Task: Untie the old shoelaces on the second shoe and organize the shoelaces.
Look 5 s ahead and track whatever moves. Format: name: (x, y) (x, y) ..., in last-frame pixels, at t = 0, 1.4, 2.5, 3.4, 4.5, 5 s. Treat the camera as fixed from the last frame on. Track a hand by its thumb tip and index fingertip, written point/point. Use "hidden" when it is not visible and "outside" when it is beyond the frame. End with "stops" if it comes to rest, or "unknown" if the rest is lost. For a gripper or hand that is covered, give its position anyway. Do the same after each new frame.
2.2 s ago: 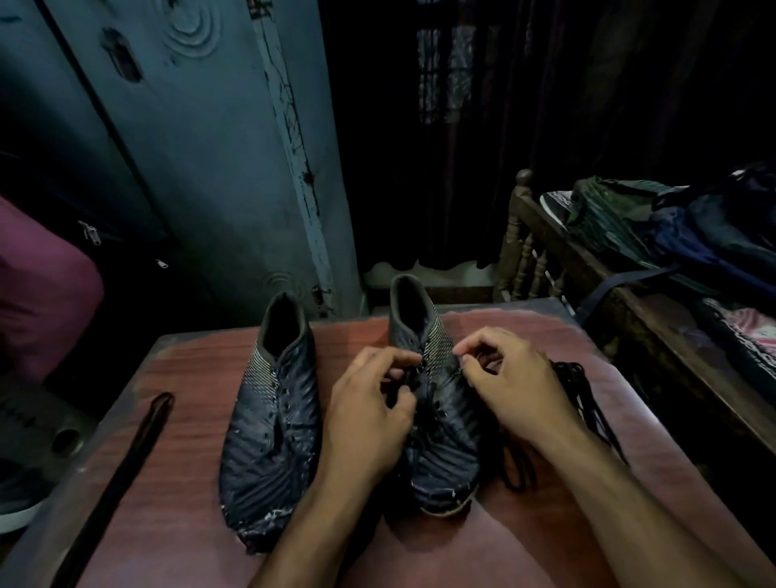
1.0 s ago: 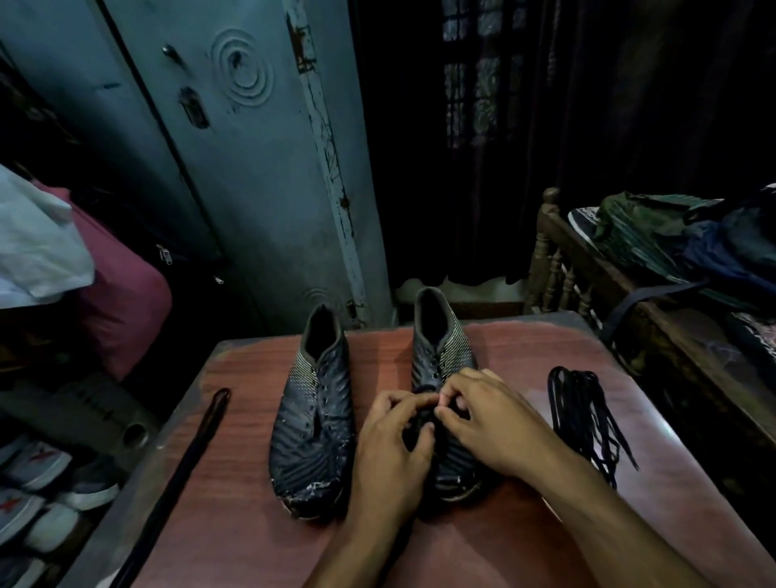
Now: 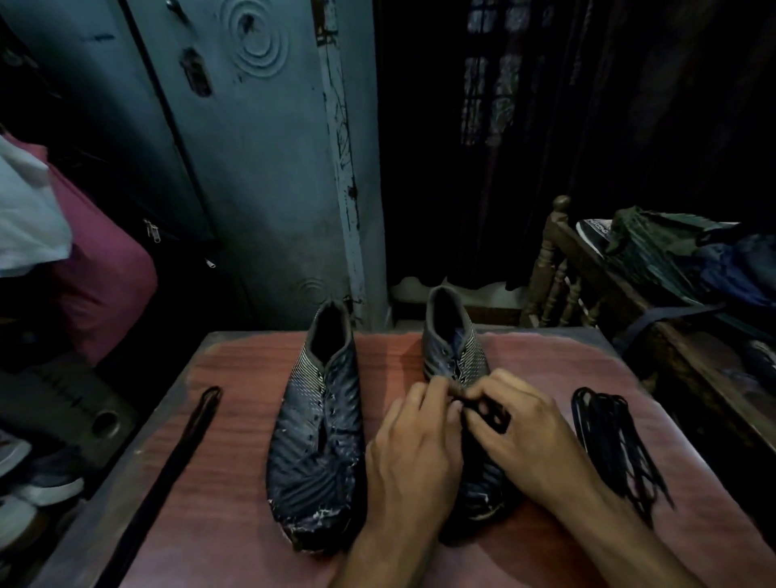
worn dark grey sports shoe: (466, 402) (474, 409) (485, 409) (478, 406) (474, 417) (472, 418)
black shoelace: (461, 400) (468, 433) (478, 431) (472, 425) (475, 448) (461, 445)
left hand: (462, 406)/(455, 395) (456, 435)/(474, 447) (468, 433)/(481, 457) (491, 462)/(487, 468) (465, 435)/(483, 460) (448, 434)/(435, 453)
right hand: (463, 409)/(465, 405) (467, 441)/(475, 458) (468, 441)/(492, 476) (468, 428)/(487, 460) (472, 449)/(493, 476) (467, 429)/(498, 471)

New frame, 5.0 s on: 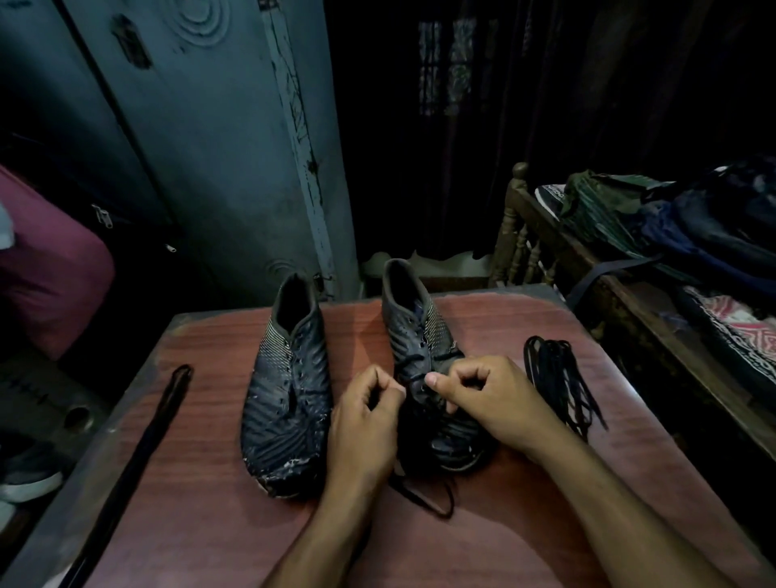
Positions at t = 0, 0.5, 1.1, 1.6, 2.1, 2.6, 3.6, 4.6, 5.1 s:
worn dark grey sports shoe: (428, 366) (432, 366) (430, 358) (434, 357) (432, 355) (432, 353) (423, 361) (435, 341) (425, 366)
black shoelace: (420, 390) (425, 378) (413, 370) (421, 375) (407, 380) (434, 378) (462, 368) (493, 374) (466, 406)
left hand: (406, 381)/(397, 400) (371, 380)/(389, 395) (353, 376)/(368, 382) (340, 363)/(346, 375) (384, 366)/(382, 377) (423, 388)/(433, 379) (427, 383)/(405, 366) (474, 377)/(478, 346) (421, 379)/(413, 360)
right hand: (424, 376)/(453, 410) (463, 357)/(471, 354) (451, 367)/(451, 360) (495, 355)/(479, 343) (423, 387)/(428, 360) (435, 366)/(435, 370) (496, 330)/(492, 334) (501, 328)/(490, 344) (468, 360)/(461, 356)

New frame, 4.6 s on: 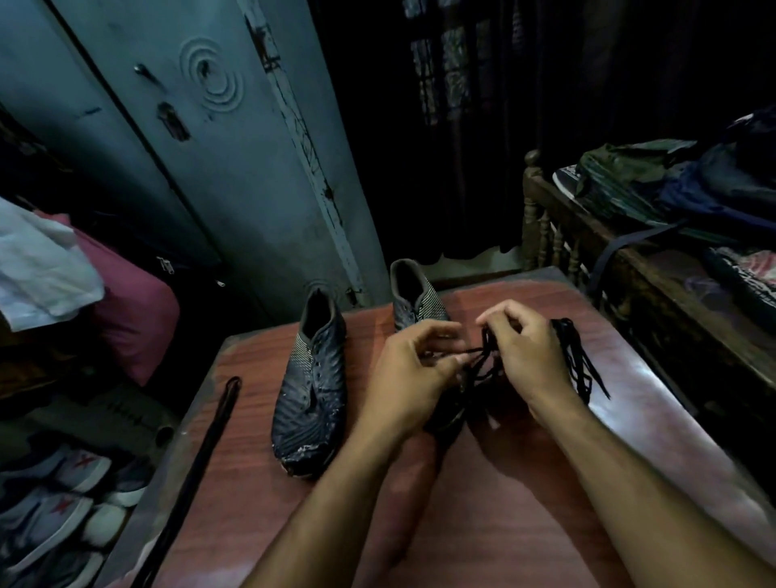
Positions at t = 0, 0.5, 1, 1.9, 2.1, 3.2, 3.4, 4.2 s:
worn dark grey sports shoe: (424, 330) (425, 355) (411, 348) (410, 340) (411, 340) stops
black shoelace: (483, 354) (466, 386) (427, 366) (413, 369) (420, 357) (431, 377) (436, 367) (443, 377)
left hand: (463, 358)/(464, 330) (424, 367)/(417, 352) (415, 359)/(413, 363) (423, 368)/(416, 351) (418, 354)/(417, 351) (431, 358)/(435, 378) (438, 365)/(444, 376) (440, 366)/(448, 380)
right hand: (487, 312)/(479, 328) (465, 345)/(457, 342) (433, 359)/(438, 355) (416, 369)/(416, 364) (423, 354)/(422, 349) (433, 383)/(442, 386) (429, 341)/(449, 370) (418, 344)/(444, 377)

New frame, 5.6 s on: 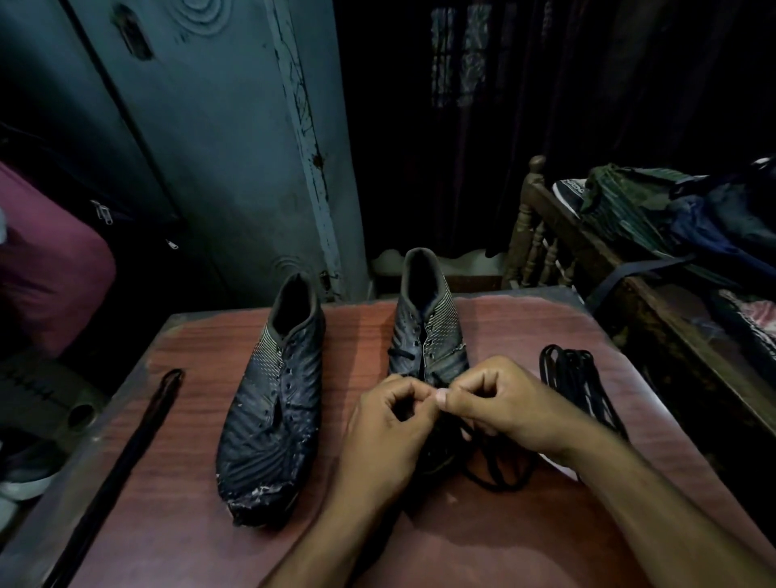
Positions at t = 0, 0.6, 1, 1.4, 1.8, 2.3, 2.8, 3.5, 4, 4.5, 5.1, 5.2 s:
worn dark grey sports shoe: (428, 361) (428, 361) (428, 361) (424, 357) (429, 353) (425, 365) (421, 365) (420, 369) (420, 369) (419, 346) (422, 333) (423, 330)
black shoelace: (475, 443) (490, 449) (489, 447) (490, 453) (493, 453) (491, 454) (488, 463) (473, 479) (455, 475) stops
left hand: (450, 386)/(445, 412) (437, 392)/(439, 400) (438, 402)/(451, 397) (458, 411)/(465, 402) (438, 412)/(439, 381) (402, 391)/(407, 366) (381, 385)/(383, 358) (432, 400)/(405, 408) (423, 392)/(410, 407) (412, 386)/(407, 401) (398, 374)/(419, 378) (396, 375)/(430, 372)
right hand: (428, 392)/(471, 435) (438, 402)/(473, 431) (429, 375)/(474, 421) (431, 361)/(463, 383) (454, 406)/(448, 378) (454, 377)/(457, 369) (433, 394)/(431, 367) (430, 400)/(434, 373) (431, 398)/(434, 368) (429, 395)/(431, 354) (444, 360)/(442, 355) (433, 368)/(429, 362)

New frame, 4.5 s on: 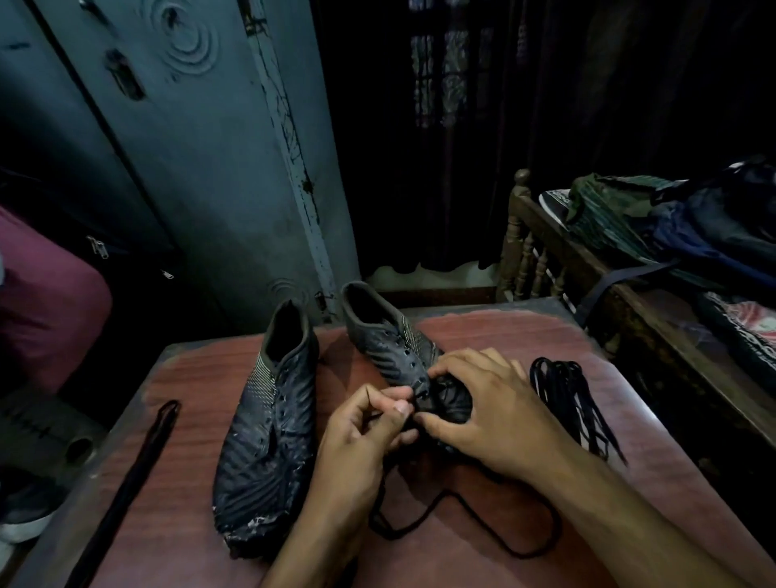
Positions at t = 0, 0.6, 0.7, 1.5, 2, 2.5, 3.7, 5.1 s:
black shoelace: (449, 492) (451, 492) (453, 492) (454, 494) (460, 497) (454, 496) (440, 523) (449, 536)
left hand: (403, 407)/(399, 423) (390, 395)/(410, 399) (388, 397)/(420, 393) (423, 423)/(426, 437) (437, 391)/(459, 447) (430, 416)/(425, 431) (449, 412)/(446, 443) (457, 472)/(449, 434)
right hand: (420, 416)/(422, 374) (433, 379)/(432, 375) (422, 388)/(419, 383) (425, 384)/(446, 414) (423, 412)/(445, 434) (411, 421)/(444, 444) (431, 457)/(437, 478) (471, 447)/(446, 416)

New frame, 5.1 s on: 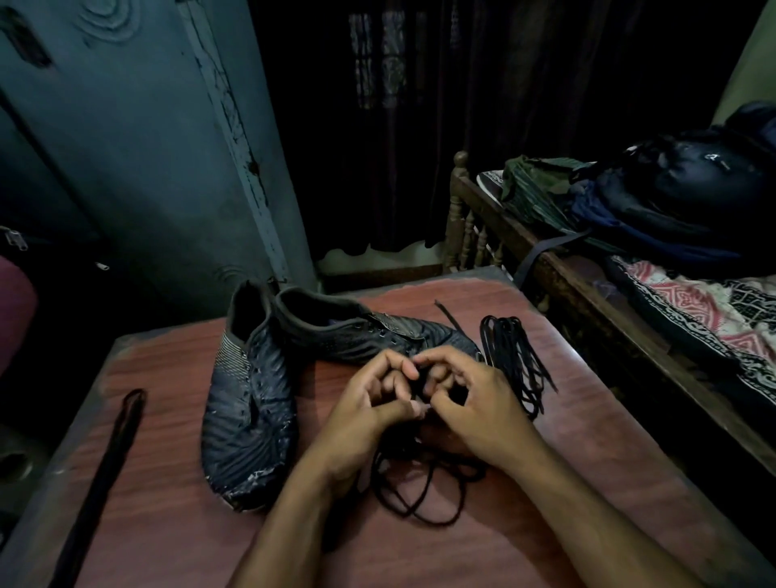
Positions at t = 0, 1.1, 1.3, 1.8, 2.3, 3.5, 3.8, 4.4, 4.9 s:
black shoelace: (424, 463) (431, 459) (431, 459) (418, 462) (447, 513) (489, 492) (492, 491) (440, 490) (478, 521)
left hand: (428, 410)/(419, 381) (403, 364)/(404, 353) (402, 364)/(395, 357) (402, 360)/(400, 354) (436, 435)/(435, 412) (407, 469)/(423, 480) (463, 483)/(470, 492) (299, 494)/(300, 510) (309, 522)/(309, 534)
right hand: (436, 392)/(414, 368) (452, 310)/(443, 306) (437, 303)/(454, 300) (414, 353)/(414, 360) (436, 426)/(436, 436) (487, 324)/(473, 365) (499, 289)/(488, 325) (572, 374)/(567, 394) (521, 411)/(512, 436)

